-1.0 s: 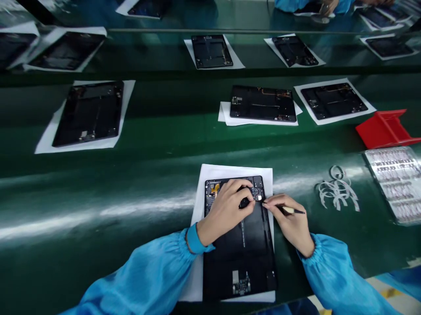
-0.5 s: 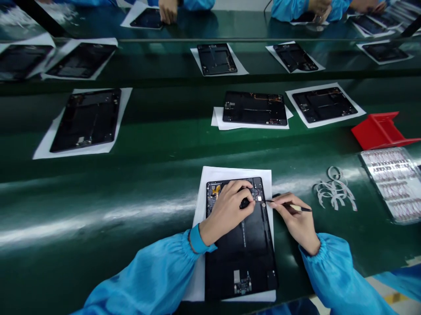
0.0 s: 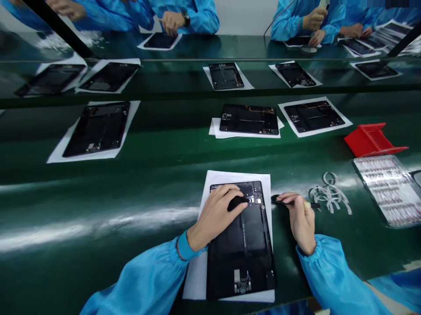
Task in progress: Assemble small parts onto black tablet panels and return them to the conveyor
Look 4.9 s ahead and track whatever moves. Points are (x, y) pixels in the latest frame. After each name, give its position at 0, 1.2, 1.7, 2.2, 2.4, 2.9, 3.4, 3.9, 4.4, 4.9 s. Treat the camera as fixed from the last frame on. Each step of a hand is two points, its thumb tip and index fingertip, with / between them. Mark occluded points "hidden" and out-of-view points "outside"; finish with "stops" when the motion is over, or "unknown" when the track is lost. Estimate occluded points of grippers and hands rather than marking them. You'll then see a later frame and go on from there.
black tweezers: (289, 202) outside (293, 252) (355, 211) (350, 215) (266, 251) (267, 251) (261, 236) (260, 220) (241, 152)
black tablet panel with white sheet: (241, 238) (241, 235) (241, 235) (241, 235) (243, 238) (241, 234) (240, 234) (241, 234) (234, 235) (206, 230)
white backing strip: hidden (250, 269) (263, 257) (334, 198) (328, 196) hidden hidden hidden hidden hidden
left hand: (245, 204)/(245, 198) (246, 283)/(255, 286) outside/(226, 306) outside (245, 219)/(247, 221) (246, 206)/(244, 207) (246, 206)/(244, 204) (220, 196)/(217, 184) (205, 230)/(209, 233) (189, 218)/(186, 212)
right hand: (298, 197)/(285, 203) (266, 296)/(249, 276) (285, 251)/(274, 253) (343, 205)/(340, 201) (333, 208)/(335, 203) (270, 240)/(254, 225) (269, 239)/(253, 224) (265, 226)/(244, 213) (259, 214)/(250, 202) (234, 152)/(232, 154)

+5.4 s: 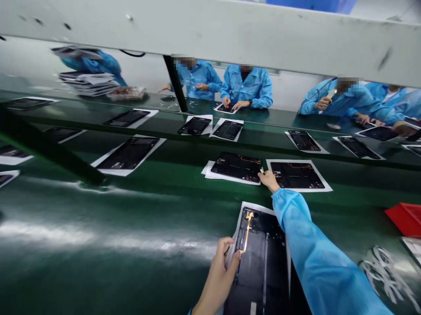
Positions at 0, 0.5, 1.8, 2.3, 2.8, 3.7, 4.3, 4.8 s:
black tweezers: (262, 171) (318, 177) (303, 176) (351, 166) (376, 243) (344, 273) (334, 271) (335, 276)
black tablet panel with white sheet: (260, 262) (242, 245) (221, 174) stops
black tablet panel with white sheet: (237, 167) (287, 172) (273, 172) (294, 166) (310, 303) (281, 301) stops
black tablet panel with white sheet: (297, 175) hidden hidden (405, 191) stops
left hand: (238, 251)/(236, 246) (218, 230)/(209, 225) (257, 182)/(251, 175) (247, 191)/(242, 186) (261, 251)/(279, 262) (297, 255)/(299, 241) (298, 254)/(298, 258) (296, 257)/(298, 261)
right hand: (258, 174)/(261, 172) (312, 176)/(316, 175) (300, 174)/(299, 174) (332, 173)/(346, 176) (369, 273)/(371, 260) (335, 263)/(327, 269) (318, 266)/(318, 269) (319, 268)/(318, 270)

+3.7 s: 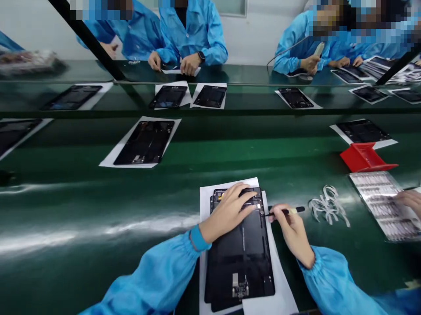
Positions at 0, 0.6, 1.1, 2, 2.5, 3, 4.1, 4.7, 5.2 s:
black tweezers: (285, 212) (280, 213) (281, 216) (280, 210) (285, 210) (265, 214) (251, 305) (284, 252) (341, 217)
white backing strip: hidden hidden hidden hidden hidden hidden (244, 258) (259, 255) (323, 205)
left hand: (247, 207)/(251, 195) (251, 206)/(252, 209) (250, 209)/(252, 212) (250, 208)/(252, 210) (249, 207)/(250, 207) (239, 212)/(242, 206) (241, 273)/(246, 277) outside/(228, 305) (230, 311)/(249, 295)
right hand: (278, 206)/(273, 213) (268, 211)/(268, 214) (268, 213)/(267, 215) (268, 210)/(267, 212) (277, 207)/(276, 210) (262, 212)/(256, 217) (257, 279)/(242, 264) (275, 250)/(265, 251) (330, 213)/(329, 209)

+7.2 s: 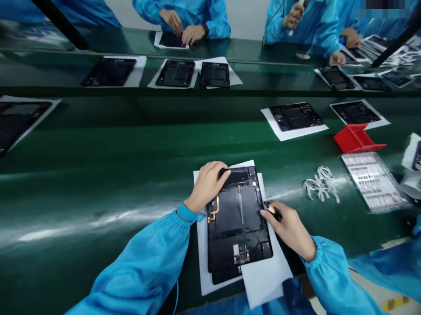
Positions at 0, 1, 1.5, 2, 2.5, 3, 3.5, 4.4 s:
black tweezers: (272, 211) (269, 152) (274, 154) hidden hidden hidden (291, 165) (287, 168)
black tablet panel with white sheet: (238, 215) (194, 184) (197, 190) (280, 151) (234, 163) (166, 86) (187, 114) (156, 117)
black tablet panel with white sheet: (296, 116) (296, 116) (296, 116) (296, 116) (296, 116) (296, 116) (296, 116) (277, 113)
right hand: (265, 210)/(271, 217) (257, 154)/(254, 155) (262, 152)/(259, 156) (287, 136)/(272, 146) (274, 140)/(271, 148) unknown

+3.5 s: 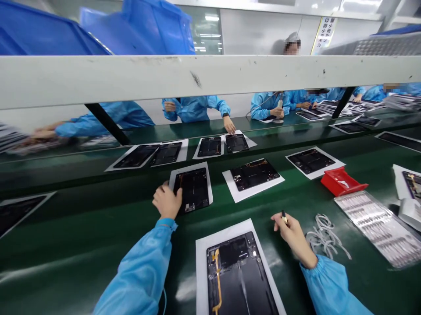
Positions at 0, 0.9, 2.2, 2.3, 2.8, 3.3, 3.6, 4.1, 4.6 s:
black tweezers: (284, 218) (282, 221) (280, 249) (280, 247) (279, 248) (275, 249) (277, 250) (280, 252) (284, 246)
black tablet panel with white sheet: (192, 189) (170, 202) stops
black tablet panel with white sheet: (253, 174) (254, 182) (237, 293) (238, 292) (240, 292) (240, 294) (241, 296) stops
left hand: (186, 187)/(177, 182) (243, 189)/(242, 188) (256, 249)/(258, 239) (257, 247)/(258, 246) (248, 253)/(250, 256) (249, 254)/(249, 256) (249, 253)/(249, 256) (250, 251)/(248, 249) (241, 256)/(240, 252)
right hand: (275, 214)/(273, 220) (274, 214)/(270, 218) (277, 241)/(271, 253) (271, 246)/(271, 252) (265, 248)/(269, 248) (261, 250)/(263, 251) (264, 251)/(266, 251) (268, 251)/(270, 253) (281, 240)/(274, 252)

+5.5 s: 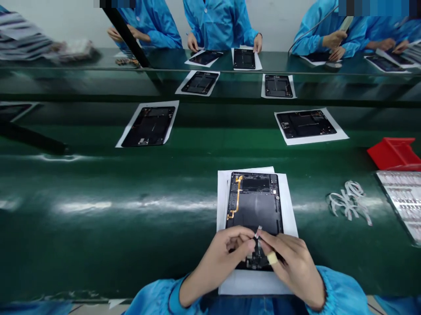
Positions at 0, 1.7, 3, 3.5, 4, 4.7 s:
black tweezers: (272, 261) (345, 216) (275, 260) (279, 212) (285, 205) (290, 190)
black tablet panel with white sheet: (255, 219) (255, 219) (255, 218) (259, 217) (258, 217) (200, 131)
white backing strip: (258, 233) (328, 198) stops
left hand: (258, 242)/(257, 243) (254, 253)/(256, 265) (261, 190)/(262, 181) (220, 229)/(218, 229) (226, 221)/(227, 224) (187, 130)/(179, 127)
right hand: (271, 247)/(256, 233) (340, 214)/(333, 198) (274, 239)/(268, 242) (278, 204)/(269, 205) (279, 204)/(283, 207) (283, 187)/(281, 191)

